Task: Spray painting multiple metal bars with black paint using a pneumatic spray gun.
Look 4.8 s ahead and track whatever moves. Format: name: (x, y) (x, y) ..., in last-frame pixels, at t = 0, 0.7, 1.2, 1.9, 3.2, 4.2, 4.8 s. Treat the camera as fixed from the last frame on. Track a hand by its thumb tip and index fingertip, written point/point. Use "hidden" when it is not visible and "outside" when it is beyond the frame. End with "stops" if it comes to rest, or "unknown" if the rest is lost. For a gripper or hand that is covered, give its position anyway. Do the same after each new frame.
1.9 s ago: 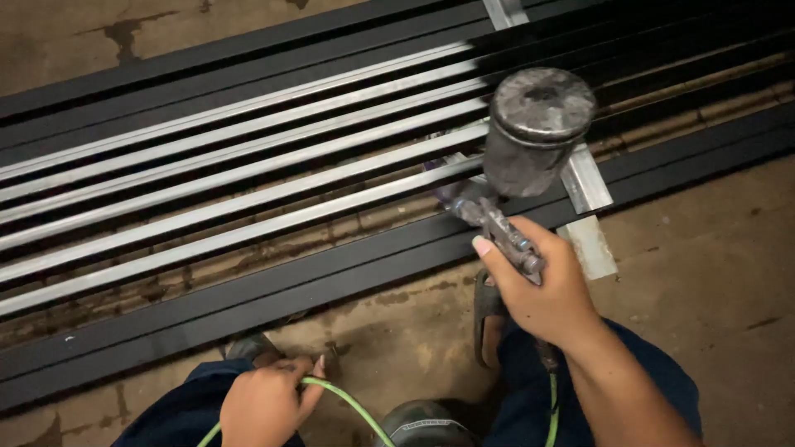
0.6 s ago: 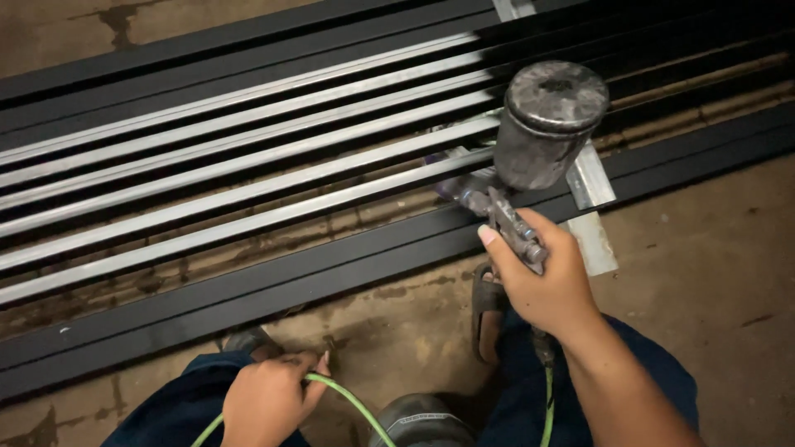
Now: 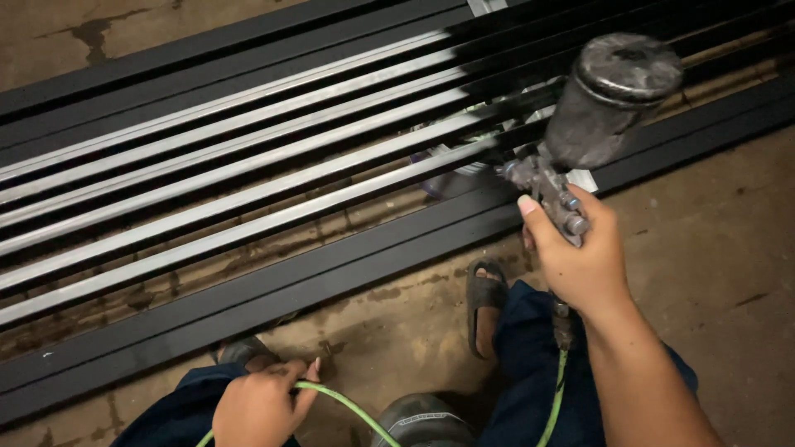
metal spray gun with paint cup: (569, 161) (548, 160) (480, 171) (391, 191) (519, 168) (550, 152) (480, 167)
right hand: (526, 199)/(535, 234) (505, 202)/(519, 238) (449, 222)/(465, 249) (371, 247)/(393, 272) (483, 213)/(496, 240) (511, 189)/(521, 221) (450, 210)/(471, 247)

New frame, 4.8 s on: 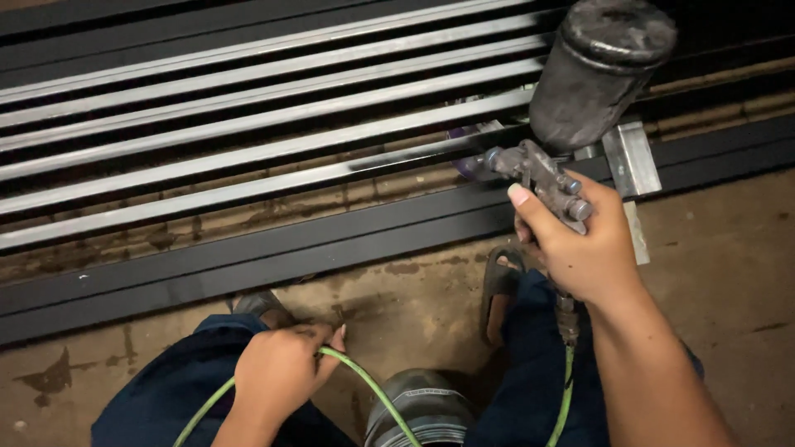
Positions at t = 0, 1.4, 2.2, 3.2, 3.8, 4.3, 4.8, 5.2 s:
metal spray gun with paint cup: (559, 143) (464, 140) (621, 127) (647, 116) (493, 126) (396, 143) (491, 124) (490, 119)
green air hose: (356, 369) (354, 378) (370, 375) (391, 405) (377, 399) stops
left hand: (343, 336)/(313, 362) (336, 343)/(305, 372) (355, 343)/(321, 364) (372, 375)/(337, 392) (361, 366)/(328, 389) (358, 363)/(320, 394) (358, 365)/(324, 395) (364, 366)/(321, 397)
right hand: (515, 186)/(532, 227) (434, 181)/(453, 202) (578, 147)/(582, 159) (611, 135)/(616, 191) (472, 156)/(483, 180) (381, 178)/(408, 215) (467, 152)/(481, 191) (463, 149)/(476, 176)

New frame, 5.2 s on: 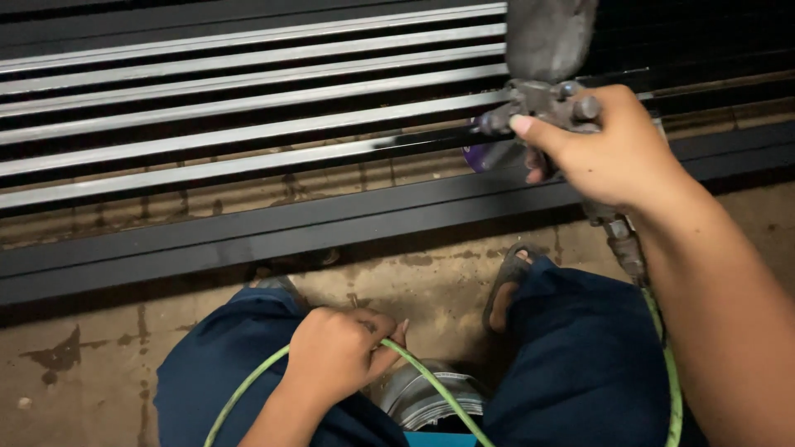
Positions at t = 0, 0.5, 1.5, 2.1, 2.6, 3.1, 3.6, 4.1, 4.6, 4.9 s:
metal spray gun with paint cup: (544, 92) (454, 90) (499, 104) (435, 100) (530, 104) (559, 87) (461, 94) (427, 93) (469, 98) (506, 95)
green air hose: (415, 361) (397, 362) (404, 365) (395, 366) stops
left hand: (403, 328)/(362, 355) (387, 326)/(354, 354) (390, 333)/(363, 350) (375, 333)/(362, 350) (387, 332)/(357, 354) (388, 331)/(349, 357) (381, 332)/(362, 346) (380, 335)/(365, 349) (385, 332)/(361, 348) (386, 332)/(365, 346)
right hand: (517, 119)/(526, 145) (431, 111)/(446, 136) (475, 129)/(487, 159) (415, 127)/(435, 158) (504, 128)/(505, 151) (527, 108)/(533, 133) (438, 114)/(456, 157) (404, 120)/(423, 150) (444, 122)/(453, 159) (479, 119)/(485, 147)

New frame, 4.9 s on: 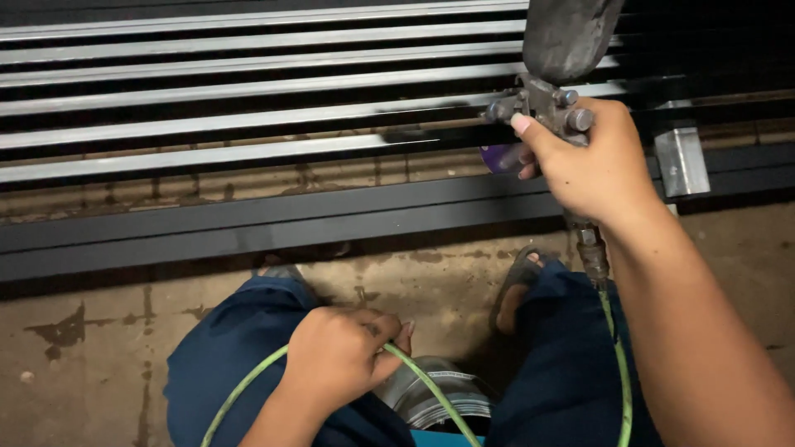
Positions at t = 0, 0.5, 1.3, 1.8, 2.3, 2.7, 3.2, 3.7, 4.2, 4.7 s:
metal spray gun with paint cup: (551, 94) (614, 92) (714, 84) (751, 85) (708, 91) (661, 92) (627, 88) (548, 92) (478, 86) (465, 85)
green air hose: (416, 368) (422, 367) (429, 362) (432, 361) (425, 366) (423, 367) (421, 368) (417, 371) (408, 371) (404, 371)
right hand: (520, 118)/(523, 147) (579, 112)/(582, 141) (671, 99)/(671, 129) (707, 93)/(711, 124) (664, 103)/(663, 146) (623, 108)/(629, 139) (590, 107)/(599, 131) (521, 117)/(530, 147) (453, 111)/(468, 148) (443, 108)/(460, 141)

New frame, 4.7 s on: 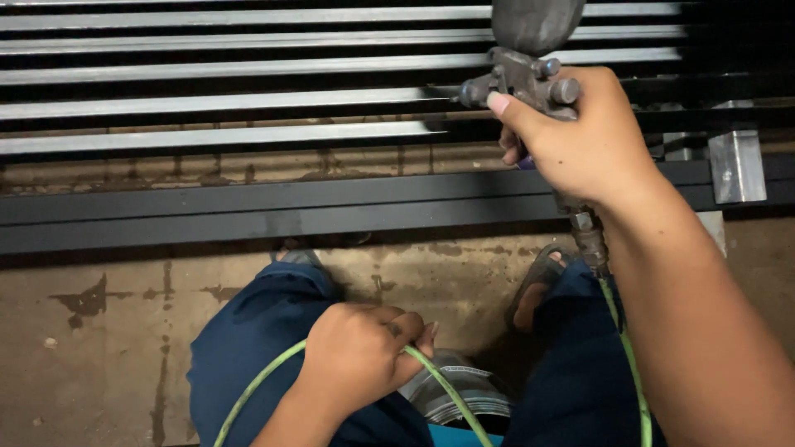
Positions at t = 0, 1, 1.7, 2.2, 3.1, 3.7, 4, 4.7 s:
metal spray gun with paint cup: (524, 72) (683, 70) (781, 70) outside (695, 61) (619, 57) (588, 57) (641, 88)
green air hose: (432, 369) (441, 366) (447, 366) (451, 364) (446, 369) stops
right hand: (496, 96)/(512, 133) (640, 83)/(642, 126) (726, 78)/(728, 113) (770, 81)/(770, 117) (649, 75)/(658, 115) (581, 75)/(591, 104) (549, 78)/(565, 113) (604, 106)/(611, 144)

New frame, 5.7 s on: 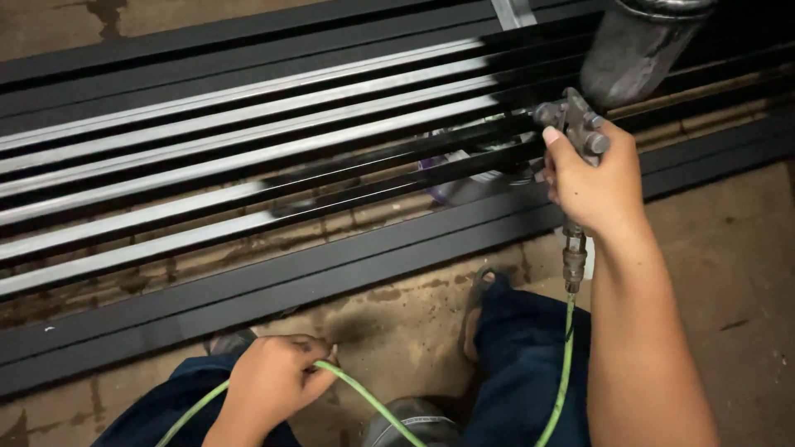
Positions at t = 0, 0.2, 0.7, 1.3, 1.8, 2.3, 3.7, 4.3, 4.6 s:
metal spray gun with paint cup: (594, 107) (579, 105) (537, 111) (457, 123) (382, 137) (323, 150) (448, 128) (524, 115) (556, 109)
green air hose: (352, 381) (355, 379) (344, 378) (344, 380) (346, 384) (341, 383) (359, 381) (365, 381) (371, 380)
left hand: (336, 357)/(314, 380) (337, 361)/(327, 372) (321, 361)/(319, 369) (320, 367)/(322, 372) (321, 373)/(324, 376) (322, 371)/(328, 370) (337, 367)/(347, 371) (342, 369)/(348, 368) (346, 368)/(354, 365)
right hand: (552, 130)/(555, 147) (540, 131)/(541, 147) (503, 138)/(513, 167) (428, 158)/(445, 178) (359, 176)/(376, 196) (305, 191)/(327, 210) (417, 156)/(431, 180) (487, 132)/(491, 144) (518, 123)/(522, 137)

